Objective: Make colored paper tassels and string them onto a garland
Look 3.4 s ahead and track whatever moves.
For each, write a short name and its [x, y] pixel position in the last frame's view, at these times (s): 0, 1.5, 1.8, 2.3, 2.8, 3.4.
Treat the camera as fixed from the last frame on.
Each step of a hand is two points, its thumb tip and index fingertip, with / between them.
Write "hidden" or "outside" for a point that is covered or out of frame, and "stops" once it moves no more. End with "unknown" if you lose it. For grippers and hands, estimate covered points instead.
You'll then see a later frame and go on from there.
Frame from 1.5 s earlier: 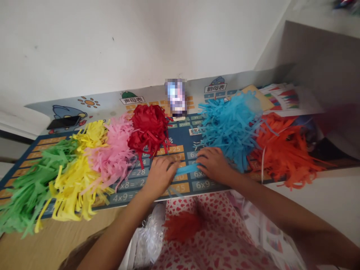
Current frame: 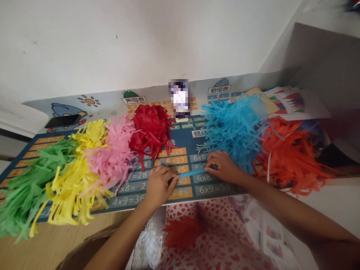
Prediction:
blue paper tassel: [190, 173] [190, 173] [190, 173] [189, 172] [191, 174] [181, 184]
left hand: [177, 176]/[177, 178] [183, 176]/[184, 177] [178, 176]/[178, 175] [180, 173]/[182, 171] [190, 174]/[190, 172] [178, 186]/[182, 179]
right hand: [204, 168]/[207, 169] [197, 171]/[197, 173] [203, 169]/[205, 168] [203, 167]/[199, 166] [195, 172]/[199, 174] [189, 191]/[178, 185]

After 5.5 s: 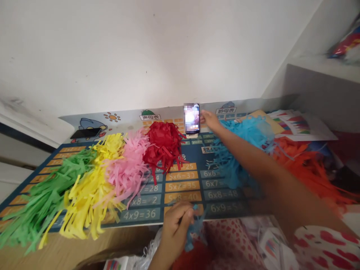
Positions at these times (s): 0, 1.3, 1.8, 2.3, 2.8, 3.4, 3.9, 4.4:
blue paper tassel: [195, 224] [197, 235] [198, 235] [199, 229] [201, 229] [201, 220] [201, 218] [206, 218]
left hand: [191, 208]/[194, 226] [201, 204]/[199, 205] [200, 205]/[195, 208] [201, 206]/[200, 209] [203, 205]/[203, 207] [204, 210]/[201, 211] [206, 211]/[211, 211] [208, 214]/[211, 216]
right hand: [200, 114]/[198, 117] [210, 170]/[209, 169] [204, 203]/[201, 204] [202, 208]/[201, 208] [209, 201]/[206, 197] [212, 206]/[207, 204] [212, 207]/[209, 210] [214, 209]/[213, 214]

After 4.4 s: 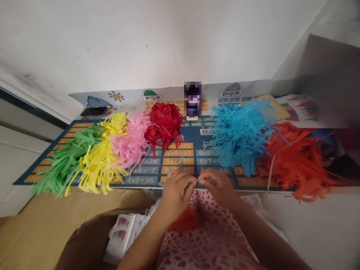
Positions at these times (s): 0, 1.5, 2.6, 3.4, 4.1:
blue paper tassel: [192, 184] [193, 186] [207, 181] [213, 196] [219, 214]
white garland string: [271, 168] [271, 168] [271, 168] [271, 168] [257, 168]
left hand: [194, 181]/[197, 183] [200, 183]/[199, 184] [205, 175]/[207, 174] [213, 183]/[214, 185] [231, 197]/[227, 199]
right hand: [201, 178]/[199, 182] [203, 177]/[204, 183] [213, 172]/[209, 173] [246, 190]/[243, 190] [234, 189]/[229, 188]

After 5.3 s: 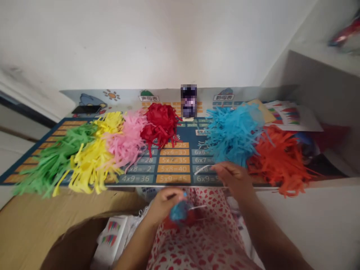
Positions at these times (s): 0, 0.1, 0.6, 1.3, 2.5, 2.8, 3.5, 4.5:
blue paper tassel: [179, 210] [185, 205] [186, 197] [187, 197] [177, 201] [181, 215] [178, 208] [178, 208]
white garland string: [205, 168] [199, 179] [190, 177] [189, 180] hidden hidden hidden [248, 143]
left hand: [185, 199]/[185, 203] [180, 185]/[180, 184] [180, 182]/[177, 182] [181, 181]/[177, 181] [200, 218]/[201, 223] [197, 190]/[198, 191] [168, 118]/[166, 118] [164, 124]/[161, 126]
right hand: [217, 166]/[213, 171] [204, 175]/[200, 178] [198, 180]/[198, 187] [195, 182]/[195, 190] unknown

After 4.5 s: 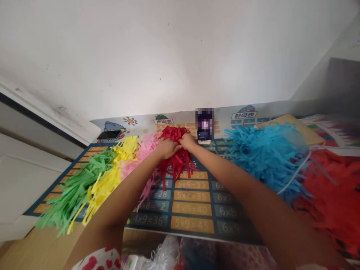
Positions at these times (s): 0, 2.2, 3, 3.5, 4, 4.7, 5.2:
red fringed paper sheet: [175, 143] [167, 140] [183, 159] [200, 179] [192, 199] [204, 197] [206, 198]
left hand: [180, 147]/[177, 149] [168, 141]/[166, 140] unknown
right hand: [176, 137]/[178, 140] [167, 127]/[169, 132] unknown

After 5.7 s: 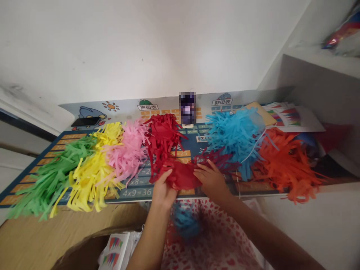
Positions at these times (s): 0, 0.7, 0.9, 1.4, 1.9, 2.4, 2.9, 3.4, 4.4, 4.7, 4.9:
left hand: [173, 169]/[174, 163] [190, 192]/[195, 176] [186, 192]/[192, 183] [183, 191]/[191, 183] [176, 174]/[176, 174] [176, 172]/[175, 173] [183, 174]/[185, 173] [190, 179]/[185, 176] [177, 179]/[180, 175] stops
right hand: [201, 180]/[189, 175] [200, 183]/[194, 176] [193, 193]/[189, 176] [202, 190]/[195, 179] [195, 166]/[197, 169] [194, 165]/[198, 166] [197, 164]/[195, 162] [195, 169]/[195, 170] [201, 166]/[198, 166] [204, 168]/[197, 164] [202, 169]/[198, 167]

